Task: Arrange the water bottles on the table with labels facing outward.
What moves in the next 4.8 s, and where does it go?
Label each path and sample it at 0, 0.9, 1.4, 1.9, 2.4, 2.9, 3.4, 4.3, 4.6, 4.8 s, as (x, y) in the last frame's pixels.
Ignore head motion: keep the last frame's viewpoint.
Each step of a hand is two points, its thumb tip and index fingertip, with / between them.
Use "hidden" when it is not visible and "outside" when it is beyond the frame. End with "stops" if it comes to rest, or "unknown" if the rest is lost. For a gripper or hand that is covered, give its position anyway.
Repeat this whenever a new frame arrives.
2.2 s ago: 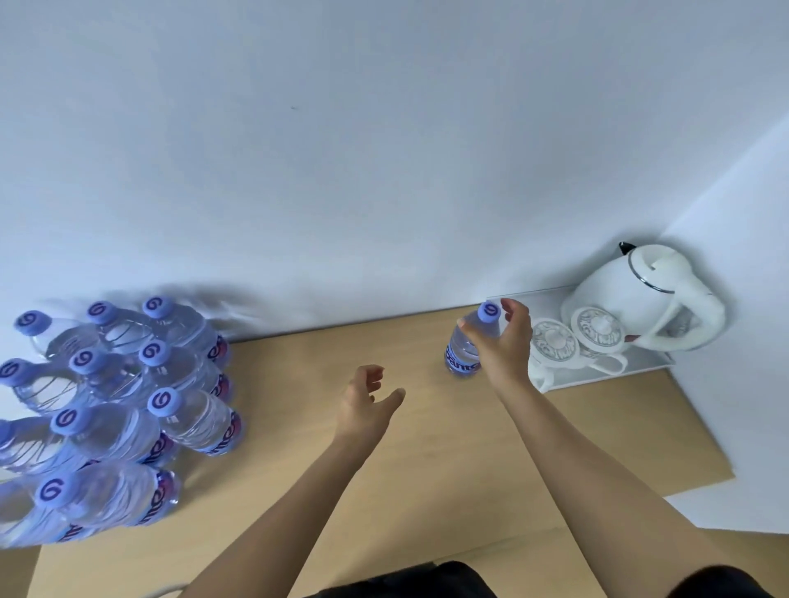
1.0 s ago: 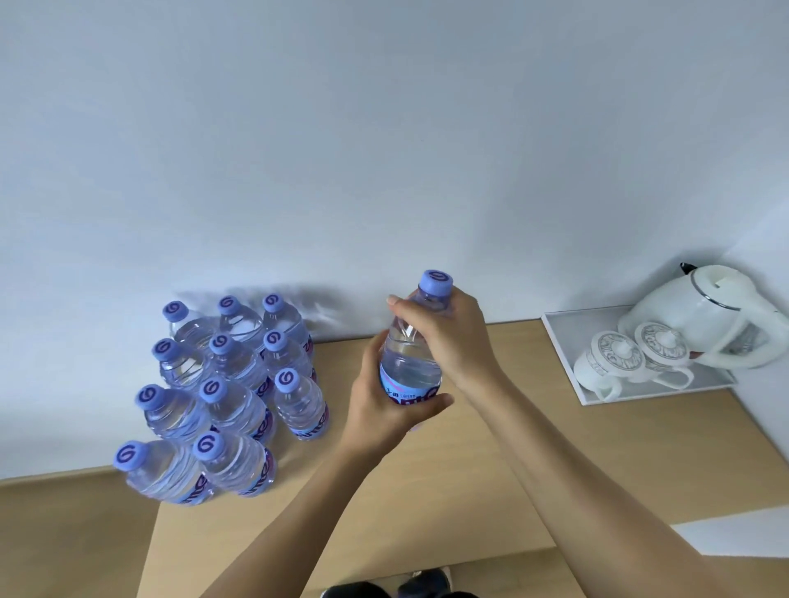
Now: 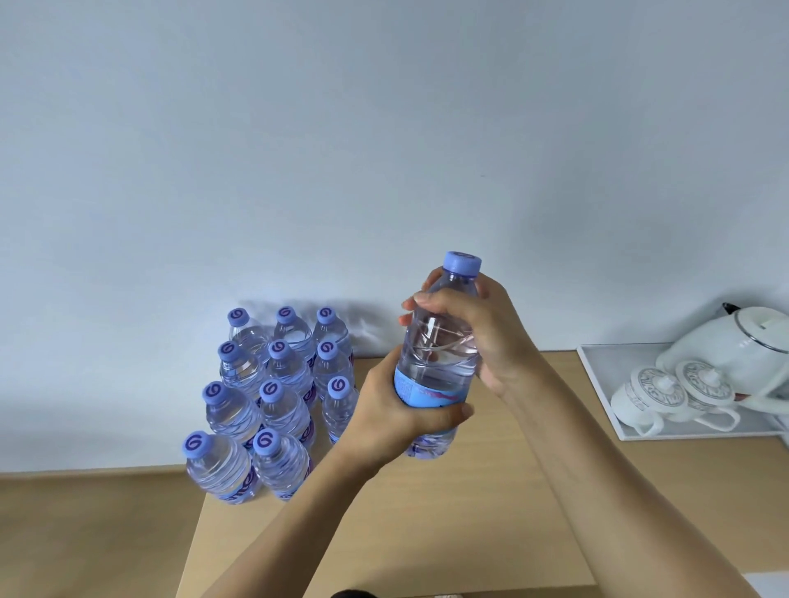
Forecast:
clear water bottle with blue cap: (440, 355) (434, 346) (425, 335) (428, 329) (430, 326) (423, 317) (429, 307) (431, 309) (433, 312) (432, 316)
left hand: (464, 413)/(443, 370) (466, 410)/(443, 379) (470, 391)/(434, 352) (465, 402)/(439, 367) (465, 402)/(435, 360) (459, 392)/(432, 353) (465, 390)/(431, 342) (469, 397)/(433, 346) (463, 411)/(443, 354) (463, 412)/(443, 368)
right hand: (413, 305)/(424, 296) (413, 301)/(417, 277) (394, 289)/(415, 270) (403, 281)/(408, 262) (401, 283)/(418, 268) (395, 264)/(413, 245) (400, 266)/(415, 242) (399, 265)/(421, 236) (411, 269)/(421, 229) (413, 272)/(421, 234)

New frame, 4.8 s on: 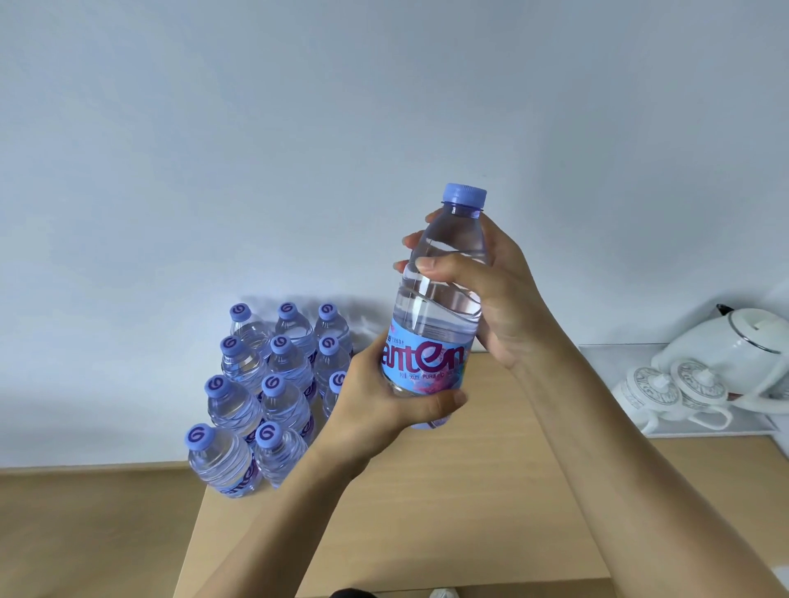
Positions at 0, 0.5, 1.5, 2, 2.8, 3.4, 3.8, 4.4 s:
clear water bottle with blue cap: (436, 308) (442, 311) (401, 320) (377, 323) (346, 342) (350, 373) (351, 433) (348, 469)
left hand: (465, 402)/(445, 360) (475, 405)/(440, 350) (431, 409)/(410, 370) (399, 418)/(389, 379) (364, 421)/(368, 392) (366, 446)/(360, 415) (370, 496)/(351, 455) (365, 515)/(344, 465)
right hand: (419, 265)/(426, 229) (416, 274)/(433, 253) (376, 276)/(384, 260) (355, 278)/(357, 262) (323, 280)/(327, 282) (334, 323)/(328, 324) (332, 426)/(338, 408) (334, 475)/(333, 444)

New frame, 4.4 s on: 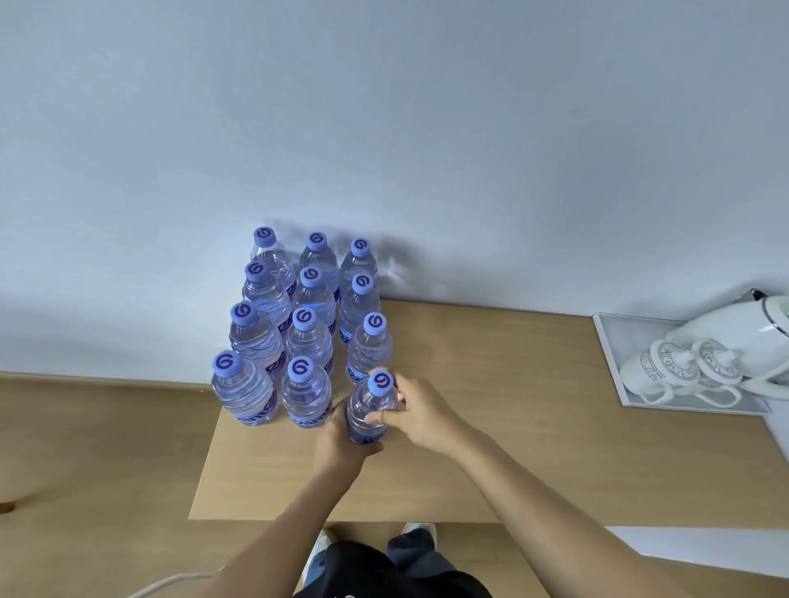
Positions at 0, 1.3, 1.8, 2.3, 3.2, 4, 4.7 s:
clear water bottle with blue cap: (371, 409) (368, 395) (368, 393) (370, 392) (351, 390) stops
left hand: (383, 453)/(365, 404) (327, 459)/(317, 441) (237, 467)/(218, 448) (255, 437)/(223, 391) (271, 420)/(249, 383) (231, 376)/(229, 340) (237, 372)/(251, 340)
right hand: (366, 415)/(365, 384) (360, 426)/(389, 381) (357, 451)/(386, 404) (349, 425)/(377, 401) (332, 423)/(353, 396) (377, 393)/(398, 361) (382, 379)/(373, 358)

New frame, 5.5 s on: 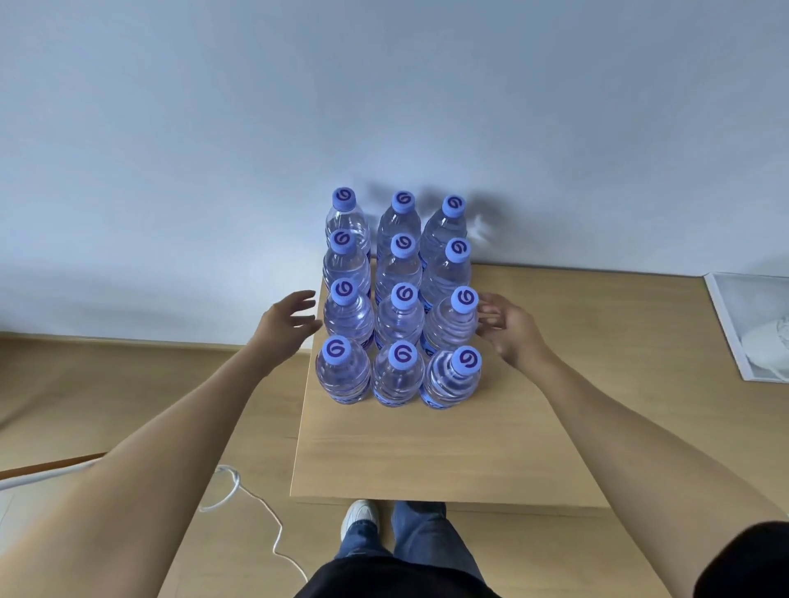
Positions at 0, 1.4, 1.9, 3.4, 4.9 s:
clear water bottle with blue cap: (343, 370) (343, 370) (343, 370) (320, 411) (316, 484)
left hand: (318, 322)/(313, 293) (323, 261)/(328, 233) (325, 265)/(333, 242) (340, 365)/(354, 339) (400, 368)/(418, 347)
right hand: (477, 329)/(478, 299) (465, 274)/(462, 249) (466, 266)/(455, 248) (340, 419)/(358, 408) (383, 397)/(405, 398)

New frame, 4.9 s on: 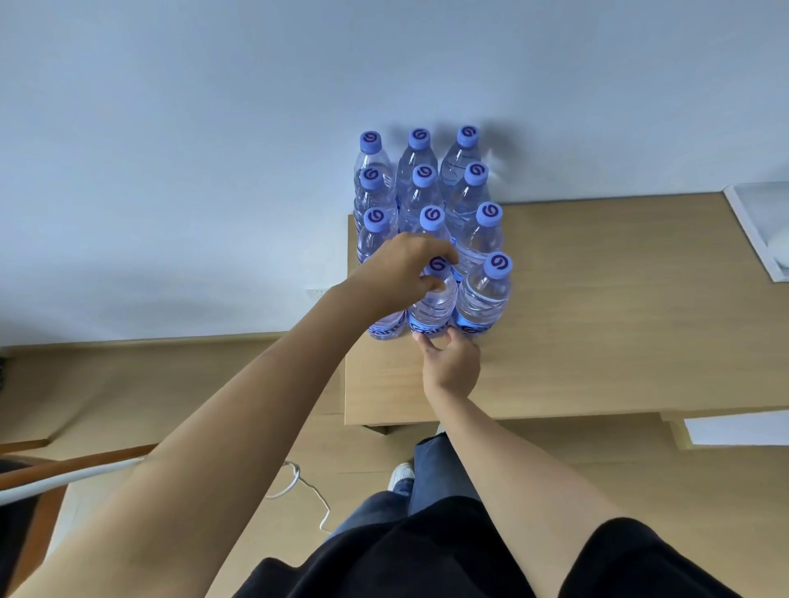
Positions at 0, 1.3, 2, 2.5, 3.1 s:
clear water bottle with blue cap: (386, 318) (386, 318) (380, 289) (377, 290) (374, 292)
left hand: (436, 278)/(451, 259) (488, 281)/(481, 230) (403, 321)/(372, 287) (436, 280)/(414, 223) (429, 298)/(443, 264)
right hand: (419, 328)/(441, 330) (460, 329)/(485, 304) stops

